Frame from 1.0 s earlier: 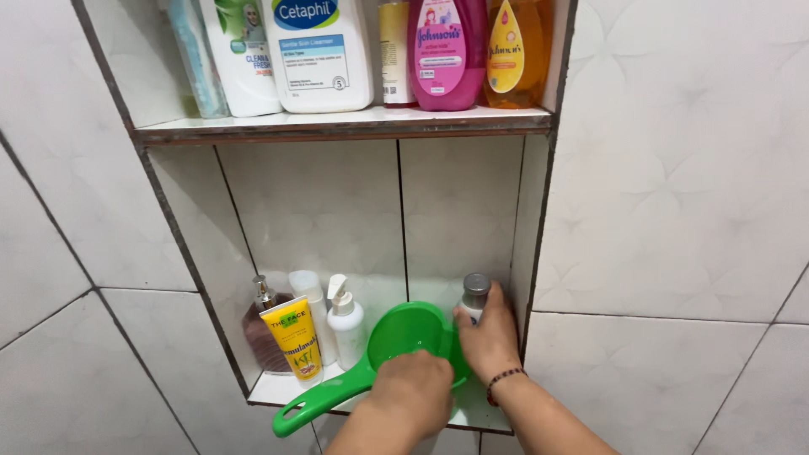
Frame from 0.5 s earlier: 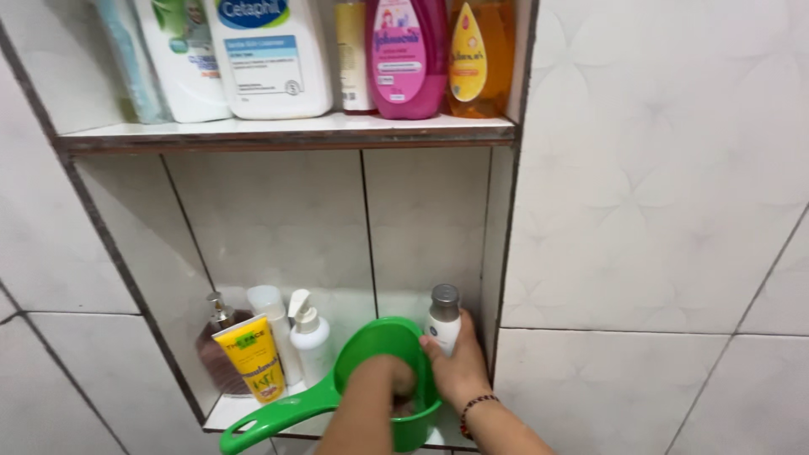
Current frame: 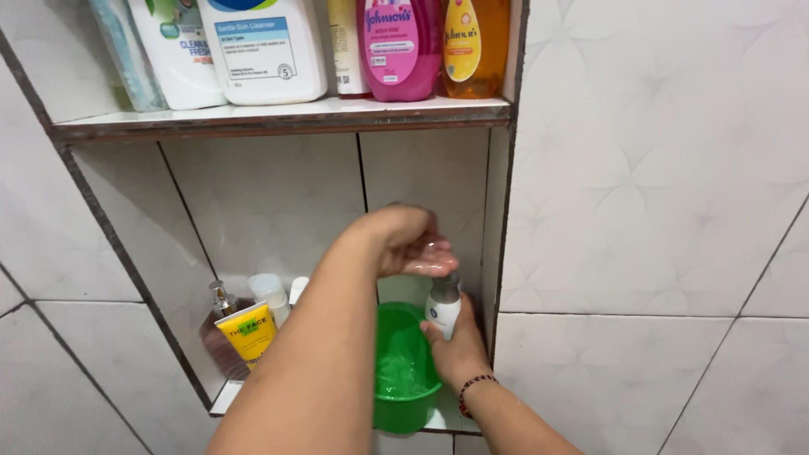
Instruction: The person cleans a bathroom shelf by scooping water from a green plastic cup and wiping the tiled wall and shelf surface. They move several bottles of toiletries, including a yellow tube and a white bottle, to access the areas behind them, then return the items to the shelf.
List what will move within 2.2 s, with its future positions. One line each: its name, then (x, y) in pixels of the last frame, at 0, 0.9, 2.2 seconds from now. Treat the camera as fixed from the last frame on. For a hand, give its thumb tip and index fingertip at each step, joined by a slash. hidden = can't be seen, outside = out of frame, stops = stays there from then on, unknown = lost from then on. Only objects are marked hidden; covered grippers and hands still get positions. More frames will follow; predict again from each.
white Lervia bottle with gray cap: (442, 312) (441, 319) (434, 328)
left hand: (431, 229)/(444, 246) (442, 301)/(431, 267) (430, 392)/(397, 353)
right hand: (426, 325)/(448, 293) (423, 353)/(450, 316) (432, 388)/(463, 343)

